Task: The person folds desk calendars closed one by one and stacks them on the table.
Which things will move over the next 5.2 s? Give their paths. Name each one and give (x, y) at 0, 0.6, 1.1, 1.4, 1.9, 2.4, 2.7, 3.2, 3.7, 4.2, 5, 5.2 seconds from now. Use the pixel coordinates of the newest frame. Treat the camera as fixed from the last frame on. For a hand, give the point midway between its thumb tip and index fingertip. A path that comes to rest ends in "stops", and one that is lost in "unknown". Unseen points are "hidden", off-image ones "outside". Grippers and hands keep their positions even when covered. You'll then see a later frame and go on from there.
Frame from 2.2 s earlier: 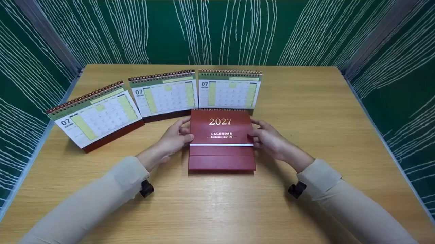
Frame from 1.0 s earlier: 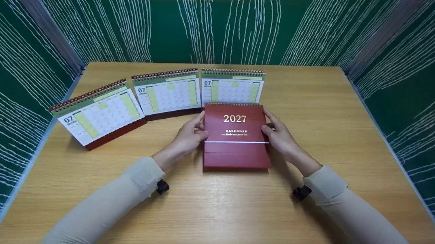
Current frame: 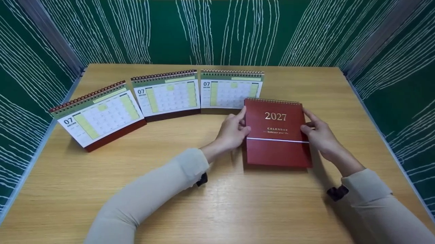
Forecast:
red 2027 desk calendar: (277, 133) (294, 134) (297, 133) (294, 131) stops
left hand: (256, 115) (272, 119) (275, 119) (273, 118) (276, 120) (274, 119) (274, 118) (257, 111) (233, 99) (215, 89) (209, 89) (210, 90)
right hand: (312, 113) (329, 115) (331, 114) (327, 114) (325, 114) (325, 116) (323, 116) (321, 112) (312, 101) (304, 91) (285, 80) (281, 79)

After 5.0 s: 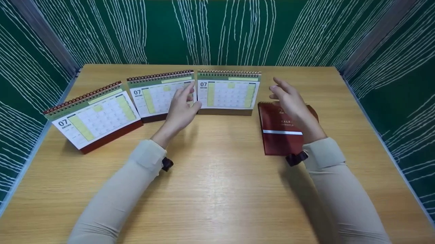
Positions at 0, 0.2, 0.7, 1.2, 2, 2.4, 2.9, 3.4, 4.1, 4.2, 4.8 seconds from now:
left hand: (206, 90) (207, 91) (210, 93) (211, 94) stops
right hand: (282, 80) (278, 79) (271, 81) (265, 80) (266, 80) (267, 75) (268, 69) (269, 60) (270, 54) stops

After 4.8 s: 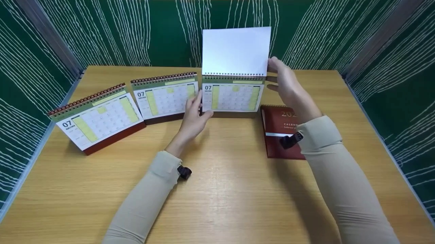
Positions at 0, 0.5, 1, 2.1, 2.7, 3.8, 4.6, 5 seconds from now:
left hand: (215, 99) (215, 98) (214, 98) (210, 90) (206, 92) (210, 89) stops
right hand: (277, 57) (279, 59) (281, 62) (278, 80) (277, 85) (273, 92) stops

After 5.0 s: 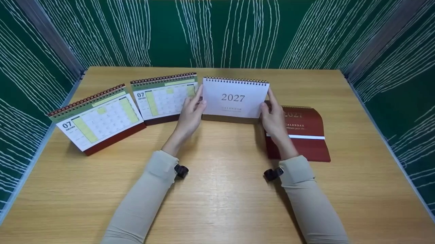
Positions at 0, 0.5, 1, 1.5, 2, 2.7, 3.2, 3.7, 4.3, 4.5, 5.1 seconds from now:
white desk calendar with tan base: (234, 100) (233, 103) (233, 104) (231, 106) (232, 109) (228, 114) (225, 116) (223, 121) (224, 127) stops
left hand: (211, 90) (210, 89) (209, 90) (208, 90) (209, 92) (206, 96) (203, 99) (202, 104) (204, 107) stops
right hand: (275, 92) (274, 92) (273, 92) (273, 94) (271, 96) (268, 100) (263, 101) (261, 105) (259, 107) stops

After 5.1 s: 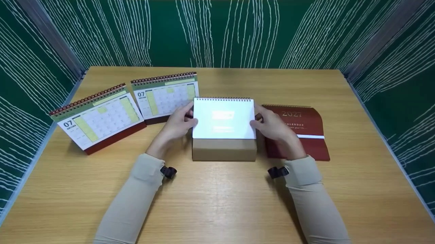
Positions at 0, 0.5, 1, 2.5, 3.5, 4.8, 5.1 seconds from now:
white desk calendar with tan base: (224, 129) (224, 133) (225, 137) (224, 143) stops
left hand: (205, 108) (206, 112) (209, 117) (208, 129) (207, 118) (223, 125) (223, 128)
right hand: (258, 109) (258, 113) (259, 123) (258, 124) (261, 115) (238, 127) (238, 130)

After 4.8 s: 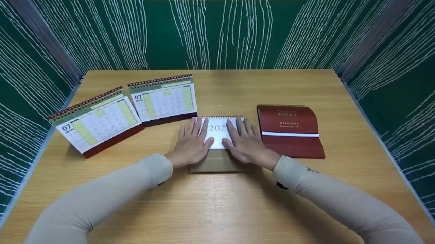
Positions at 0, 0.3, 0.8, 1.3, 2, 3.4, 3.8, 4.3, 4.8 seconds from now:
right hand: (235, 127) (234, 130) (233, 132) (233, 132) (232, 132) (244, 129) (257, 124) (264, 127) (260, 128)

